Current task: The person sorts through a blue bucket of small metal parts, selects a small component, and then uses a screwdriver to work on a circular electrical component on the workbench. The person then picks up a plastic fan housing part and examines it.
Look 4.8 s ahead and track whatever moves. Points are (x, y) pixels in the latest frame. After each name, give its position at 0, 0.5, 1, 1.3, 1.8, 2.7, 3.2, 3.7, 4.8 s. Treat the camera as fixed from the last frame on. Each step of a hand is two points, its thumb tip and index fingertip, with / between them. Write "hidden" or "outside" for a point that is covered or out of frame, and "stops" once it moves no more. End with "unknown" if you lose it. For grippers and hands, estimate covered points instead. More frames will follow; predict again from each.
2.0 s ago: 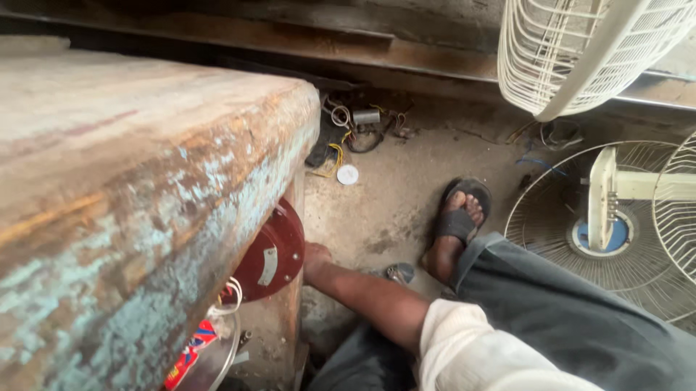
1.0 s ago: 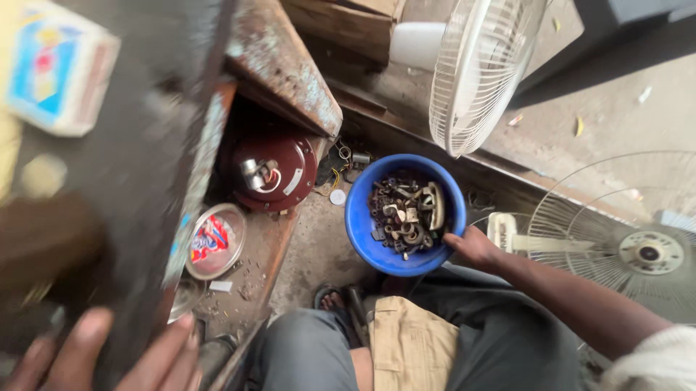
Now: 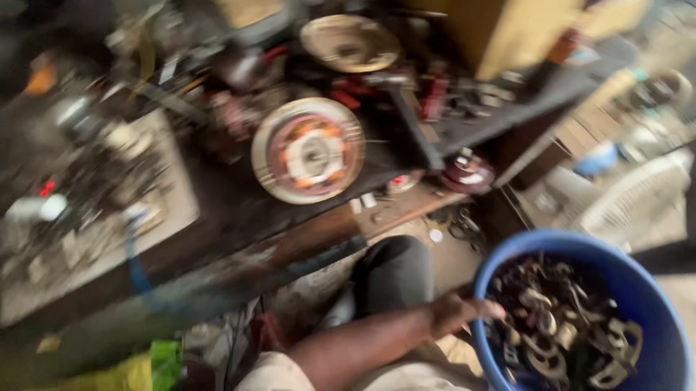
blue plastic bucket of metal parts: (582, 320) (463, 289) (452, 281) (463, 310) (500, 299) (520, 315) (518, 304) (515, 302) (522, 307)
left hand: (501, 313)/(507, 315) (450, 332)/(452, 332) (437, 314)/(436, 300) (429, 335)/(434, 328) (451, 314)/(458, 302) (461, 319)/(466, 317) (466, 313)/(472, 308) stops
right hand: (505, 293)/(508, 304) (359, 243)/(359, 250) (161, 189)/(168, 190) (310, 165)/(299, 141) (584, 356)/(577, 339) (475, 330)/(478, 322) (519, 345)/(517, 328) (549, 333)/(549, 305) (551, 360)/(546, 341)

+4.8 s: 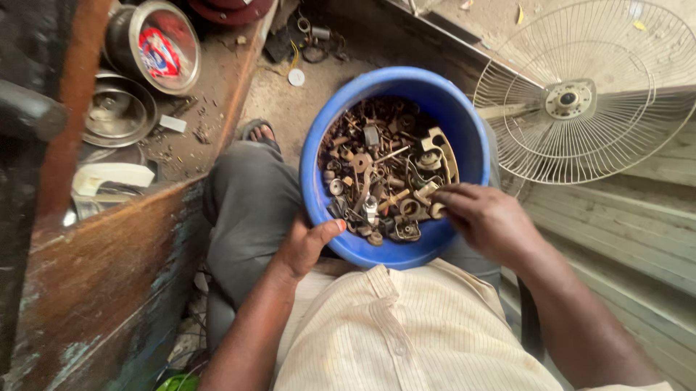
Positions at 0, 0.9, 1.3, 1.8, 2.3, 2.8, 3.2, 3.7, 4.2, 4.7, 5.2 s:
blue plastic bucket of metal parts: (395, 167) (392, 162) (392, 161) (393, 154) (396, 155) (395, 157) (396, 155) (401, 147) (399, 153) (402, 155) (395, 154)
cream plastic handle piece: (442, 152) (334, 169) (362, 172) (362, 172) (362, 172) (362, 172) (362, 172) (363, 163) (418, 134) (408, 130) (408, 130)
large flat metal ring: hidden hidden (406, 203) (406, 203) (419, 164) (433, 122) (430, 115) stops
right hand: (443, 214)/(432, 195) (347, 212)/(362, 138) (484, 184)/(478, 150) (479, 199)/(476, 184) (416, 222)/(394, 206) (423, 136)/(426, 95) (463, 194)/(456, 174) (366, 197)/(349, 161) (436, 161)/(434, 120) (390, 214)/(374, 203) (436, 149)/(442, 144)

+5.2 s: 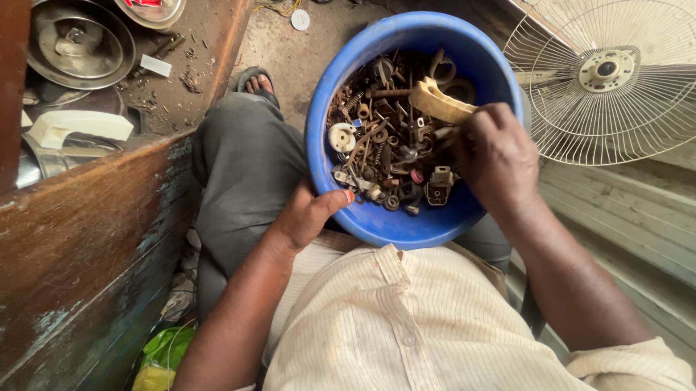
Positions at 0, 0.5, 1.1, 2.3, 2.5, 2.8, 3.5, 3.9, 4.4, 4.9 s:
blue plastic bucket of metal parts: (413, 130) (416, 126) (415, 124) (422, 125) (419, 128) (418, 119) stops
cream plastic handle piece: (442, 103) (442, 103) (442, 103) (442, 103) (442, 103) (442, 103) (435, 124) (385, 199) (392, 199) (392, 199)
left hand: (344, 195)/(354, 177) (345, 193)/(355, 177) (344, 193)/(354, 171) (352, 195)/(356, 179) (349, 196)/(355, 175) (352, 194)/(354, 172) (352, 194)/(350, 167) (350, 194)/(350, 167) (348, 191)/(351, 163) (351, 191)/(357, 166)
right hand: (460, 131)/(467, 127) (458, 192)/(459, 175) (380, 181)/(363, 154) (387, 157)/(395, 92) (364, 165)/(346, 114) (415, 229)/(376, 202) (441, 155)/(449, 119) (398, 217)/(385, 189) (469, 102)/(479, 45) (365, 182)/(348, 131)

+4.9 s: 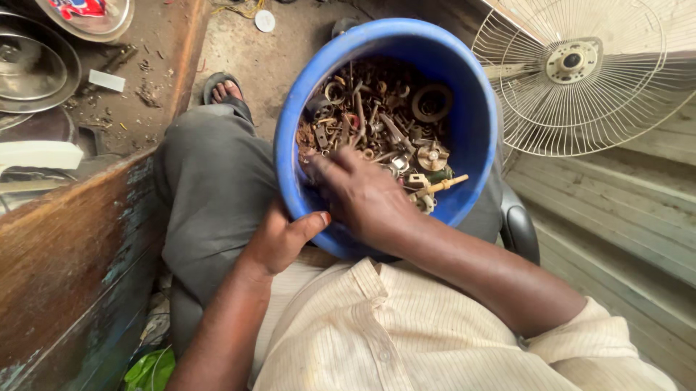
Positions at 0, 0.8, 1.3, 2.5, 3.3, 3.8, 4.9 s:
blue plastic bucket of metal parts: (386, 139) (371, 146) (383, 142) (355, 192) (296, 381) outside (319, 107)
large flat metal ring: (432, 103) (400, 113) (346, 193) (346, 193) (346, 193) (346, 193) hidden
left hand: (322, 217)/(328, 190) (316, 218)/(322, 195) (314, 219)/(320, 192) (324, 235)/(327, 216) (336, 237)/(342, 235) (316, 228)/(323, 228) outside
right hand: (337, 207)/(315, 157) (402, 146)/(409, 90) (374, 223)/(357, 190) (437, 186)/(427, 168) (423, 201)/(428, 186) (536, 199)/(515, 213) (360, 131)/(370, 147)

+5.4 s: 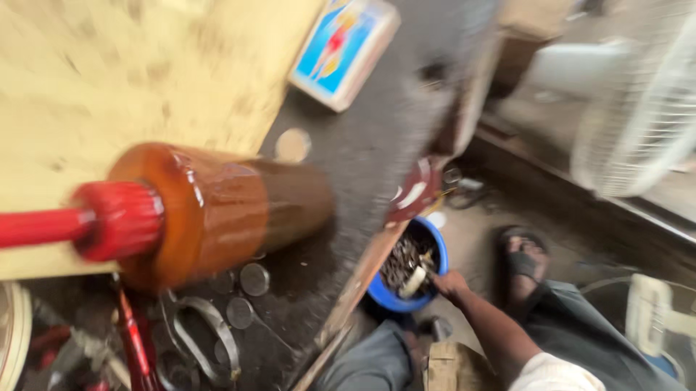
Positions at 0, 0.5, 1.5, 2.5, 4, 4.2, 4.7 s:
blue plastic bucket of metal parts: (407, 264) (356, 289) stops
right hand: (422, 268)/(438, 282) (420, 250)/(418, 246) outside outside outside outside outside

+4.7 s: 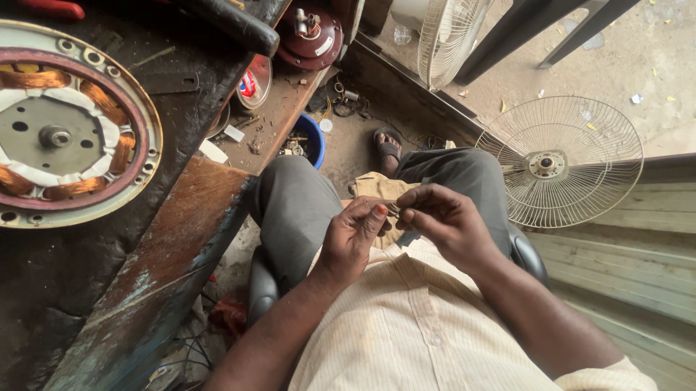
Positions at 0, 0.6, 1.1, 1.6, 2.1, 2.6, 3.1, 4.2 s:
left hand: (382, 211)/(397, 208) (386, 214)/(396, 204) (373, 206)/(389, 198) (384, 215)/(391, 203) (385, 216)/(387, 201) (385, 215)/(387, 205) (379, 217)/(389, 207) (385, 224)/(381, 215)

